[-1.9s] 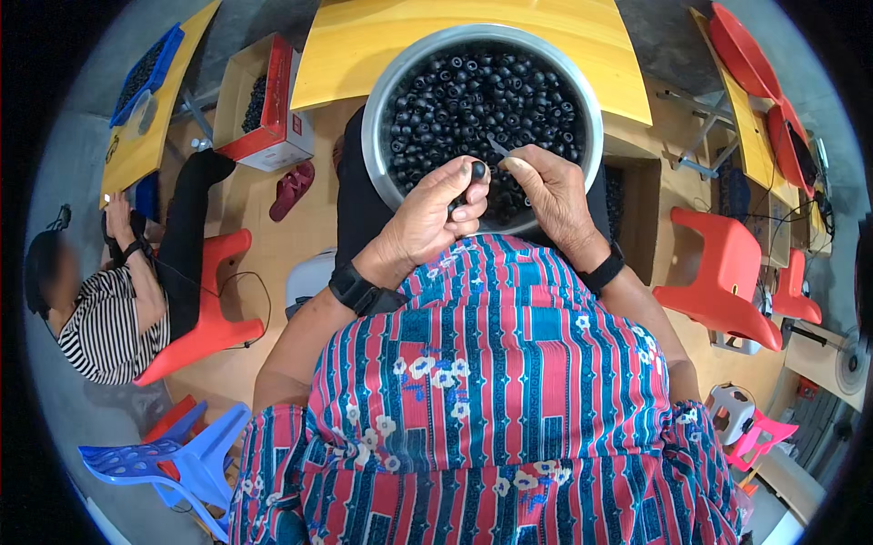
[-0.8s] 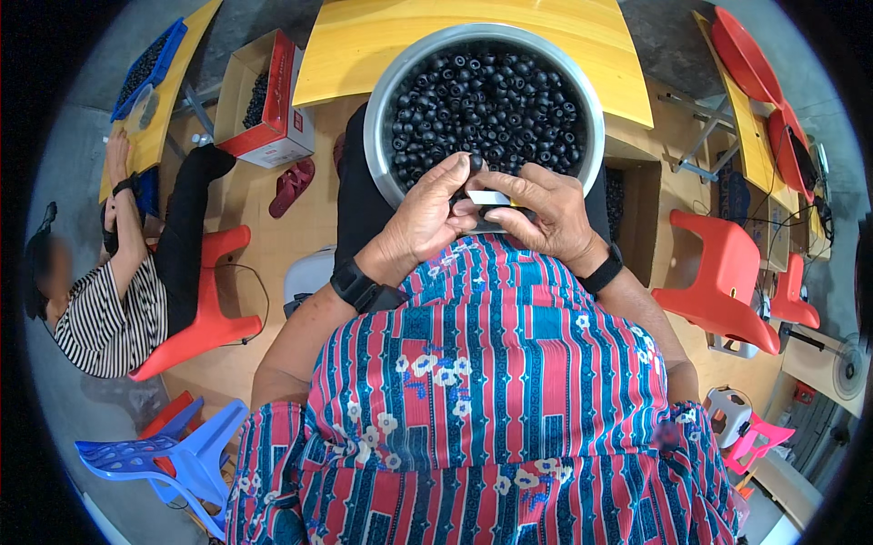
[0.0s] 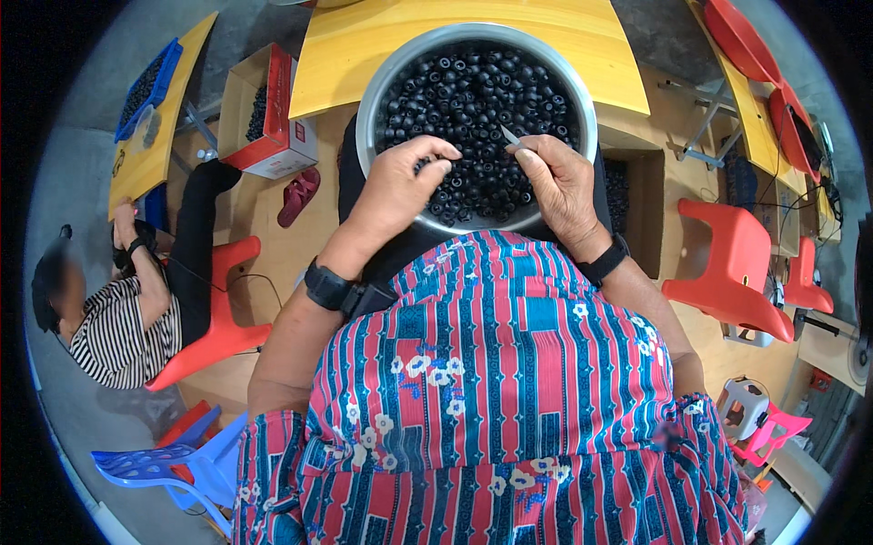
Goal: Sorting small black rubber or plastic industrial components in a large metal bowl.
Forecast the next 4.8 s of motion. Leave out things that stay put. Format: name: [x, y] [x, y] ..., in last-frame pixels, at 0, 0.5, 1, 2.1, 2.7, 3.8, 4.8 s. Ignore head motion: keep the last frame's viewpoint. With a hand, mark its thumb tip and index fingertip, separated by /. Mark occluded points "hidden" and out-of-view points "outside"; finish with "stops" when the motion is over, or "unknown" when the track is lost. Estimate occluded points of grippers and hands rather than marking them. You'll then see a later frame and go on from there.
small yellow-handled knife: [514, 139] [514, 139] [531, 167] [492, 187] [492, 181] [507, 144] [498, 184]
handful of small black rubber parts: [423, 166] hidden hidden [455, 202] [456, 197] stops
left hand: [447, 165]/[452, 154] [474, 176]/[480, 163] [462, 167]/[478, 169] [456, 165]/[473, 175] [456, 163]/[475, 172] [457, 166]/[473, 174] [460, 160]/[478, 167]
right hand: [519, 156]/[518, 153] [523, 155]/[518, 152] [501, 180]/[506, 154] [492, 198]/[495, 181] [491, 193]/[499, 176] [512, 157]/[515, 154] [488, 196]/[480, 159]

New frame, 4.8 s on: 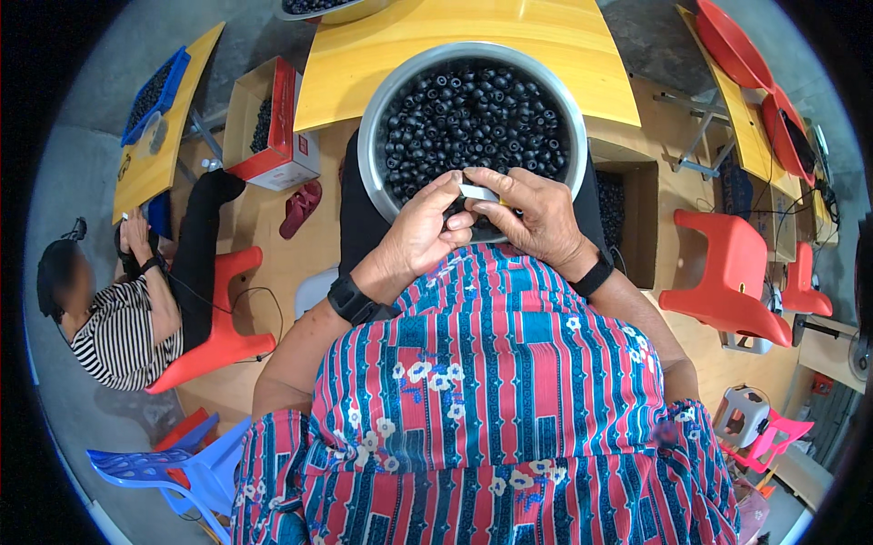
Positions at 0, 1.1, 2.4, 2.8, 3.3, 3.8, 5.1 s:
small yellow-handled knife: [491, 196] [489, 192] [487, 192] [484, 183] hidden hidden [497, 163]
handful of small black rubber parts: [454, 207] [454, 204] [452, 206] [453, 207] [516, 165] hidden hidden
small black rubber cap: [465, 181] [466, 180] [466, 181] [464, 186] [548, 154] hidden hidden
left hand: [456, 174]/[473, 181] [451, 178]/[470, 184] [448, 178]/[467, 184] [450, 181]/[468, 187] [538, 143]/[542, 155] [640, 171]/[625, 162] [441, 204]/[450, 191]
right hand: [481, 208]/[475, 172] [488, 203]/[488, 183] [487, 202]/[486, 183] [485, 198]/[487, 180] [473, 189]/[482, 187] [479, 187]/[477, 162] [501, 173]/[504, 173]

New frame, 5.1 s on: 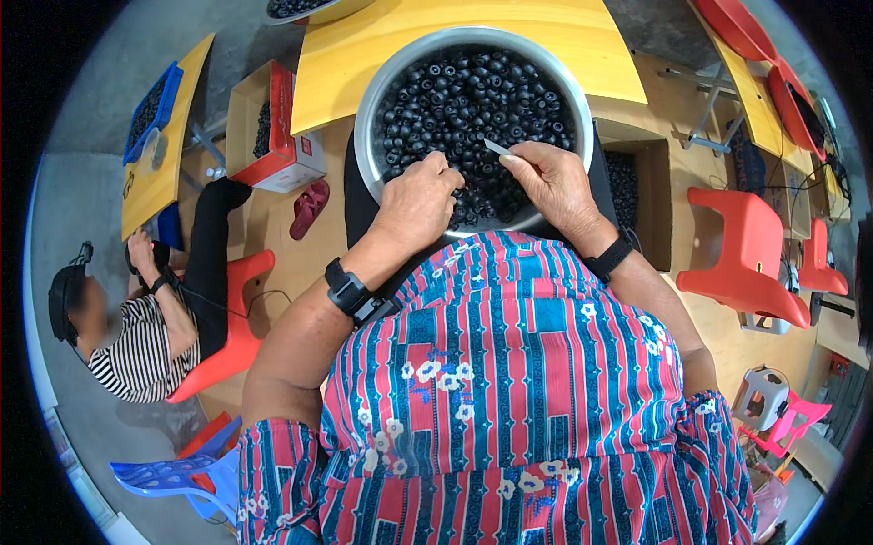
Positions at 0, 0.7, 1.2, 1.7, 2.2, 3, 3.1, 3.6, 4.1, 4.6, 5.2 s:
small yellow-handled knife: [502, 151] [498, 167] [496, 176] [490, 188] [490, 192] [490, 188] [489, 188] [491, 178] [491, 187] [498, 157] [497, 190]
left hand: [448, 196]/[456, 182] [463, 181]/[476, 174] [446, 180]/[464, 170] [455, 184]/[475, 177] [451, 176]/[469, 178] [456, 174]/[475, 181] stops
right hand: [507, 161]/[511, 160] [501, 178]/[498, 162] [498, 188]/[496, 173] [493, 201]/[491, 183] [492, 203]/[492, 185] [493, 198]/[491, 179] [493, 198]/[491, 179] [496, 190]/[496, 177] [493, 198]/[494, 181] [507, 168]/[509, 161] [494, 197]/[475, 163]

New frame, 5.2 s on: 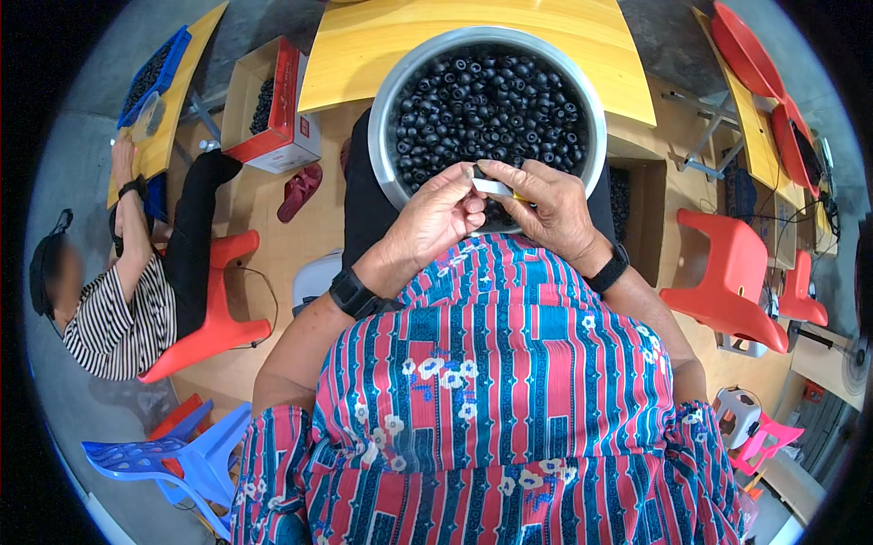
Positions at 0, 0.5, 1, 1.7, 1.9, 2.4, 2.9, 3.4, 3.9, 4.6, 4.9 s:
small yellow-handled knife: [505, 191] [502, 192] [521, 171] [500, 215] [508, 221] [509, 216] [535, 192] [520, 180] [513, 184] [501, 190] [501, 190]
left hand: [470, 174]/[484, 168] [469, 174]/[479, 169] [471, 173]/[488, 175] [490, 167]/[499, 172] [518, 160]/[528, 138] [516, 153]/[526, 137] [510, 139]/[508, 134] [478, 179]/[488, 173] [481, 182]/[498, 188] [465, 171]/[483, 181] [466, 173]/[486, 184]
right hand: [501, 197]/[487, 162] [500, 201]/[483, 168] [501, 186]/[505, 156] [500, 219]/[494, 205] [507, 226]/[508, 209] [510, 217]/[505, 204] [520, 198]/[520, 181] [493, 199]/[495, 169] [490, 204]/[489, 177] [496, 201]/[505, 188] [494, 203]/[506, 189]

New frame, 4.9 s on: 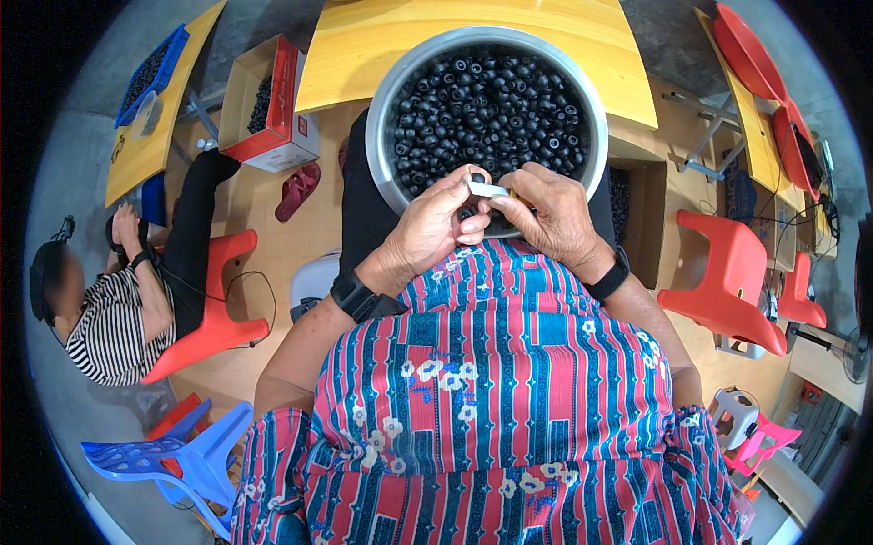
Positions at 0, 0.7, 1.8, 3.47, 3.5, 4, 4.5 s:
small yellow-handled knife: [501, 192] [500, 194] [504, 194] [503, 195] [503, 195] [502, 175] [517, 184]
right hand: [494, 206]/[505, 191] [493, 206]/[507, 193] [501, 202]/[512, 190] [500, 206]/[507, 196] [500, 206]/[507, 196] [509, 186]/[515, 184] [497, 195]/[497, 165]

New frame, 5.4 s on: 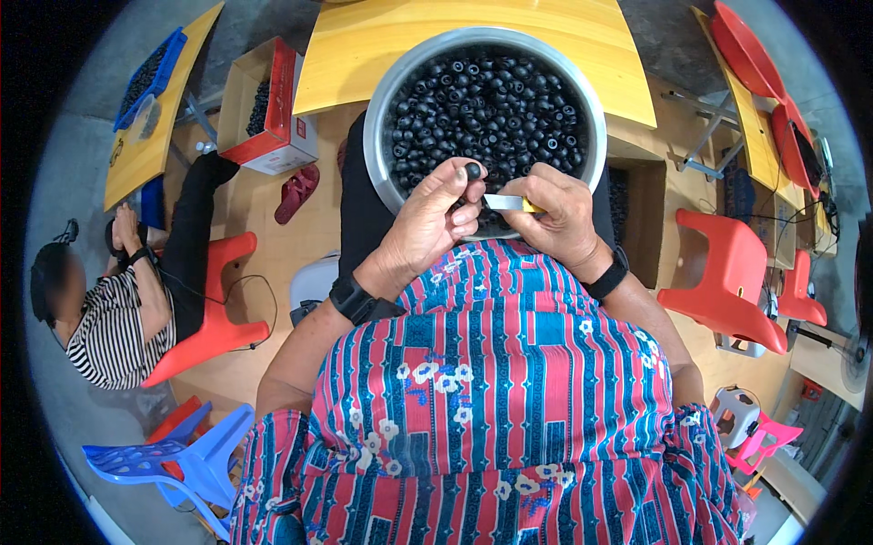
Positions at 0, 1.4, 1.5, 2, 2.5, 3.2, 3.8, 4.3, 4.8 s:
small yellow-handled knife: [517, 204] [507, 196] [506, 196] [519, 187] [502, 201] [525, 186] [529, 181] [523, 182] [504, 191]
small black rubber cap: [472, 170] [481, 181] [481, 181] [478, 183] [482, 185] hidden hidden hidden hidden
small black rubber cap: hidden hidden hidden hidden hidden hidden [484, 152] [500, 184] [485, 176]
left hand: [463, 170]/[482, 172] [468, 173]/[486, 182] [468, 173]/[485, 183] [466, 179]/[490, 180] [473, 186]/[494, 180] [455, 128]/[460, 105] [476, 145]/[489, 147] [481, 174]/[495, 183] [470, 172]/[490, 180]

